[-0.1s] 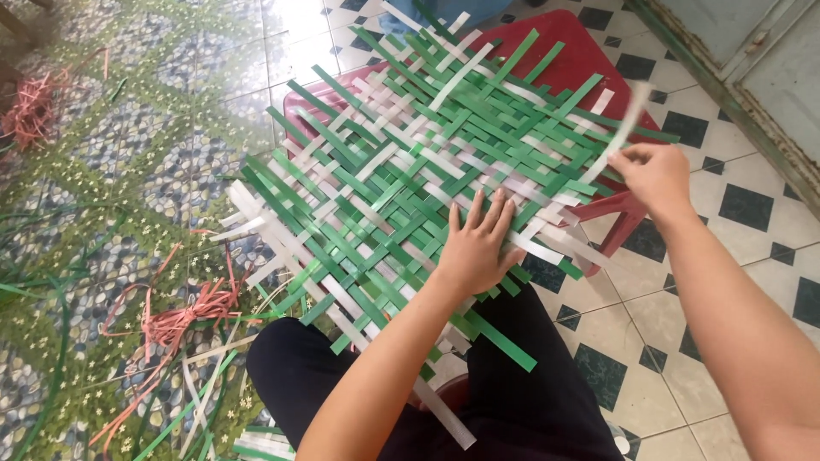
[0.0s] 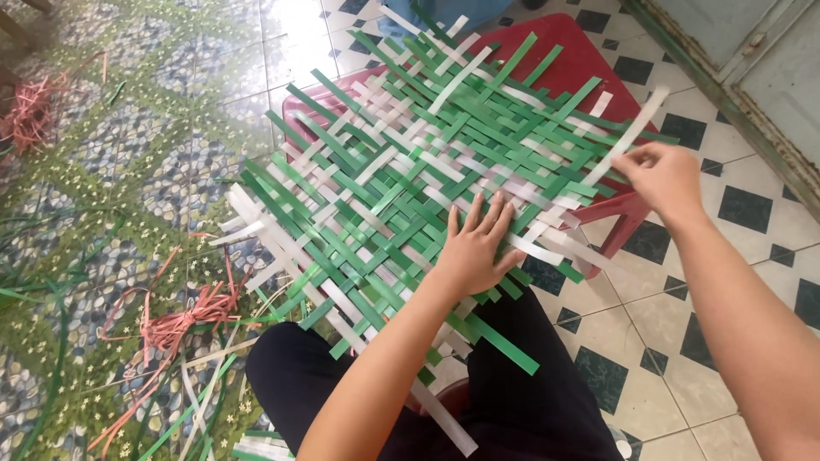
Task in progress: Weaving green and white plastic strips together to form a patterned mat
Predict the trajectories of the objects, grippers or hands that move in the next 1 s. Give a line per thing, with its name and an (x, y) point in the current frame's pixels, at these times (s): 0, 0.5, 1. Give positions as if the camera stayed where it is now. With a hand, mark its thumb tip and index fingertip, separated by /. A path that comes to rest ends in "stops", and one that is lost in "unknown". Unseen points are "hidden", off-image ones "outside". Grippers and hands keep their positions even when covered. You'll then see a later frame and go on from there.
green and white woven mat: (427, 197) (419, 190) (426, 161)
long white plastic strip: (607, 163) (603, 159) (598, 125)
left hand: (525, 255)/(514, 202) (461, 212)/(436, 179) (463, 176)/(441, 150)
right hand: (614, 154)/(623, 162) (486, 201)/(512, 178) (473, 167)/(496, 142)

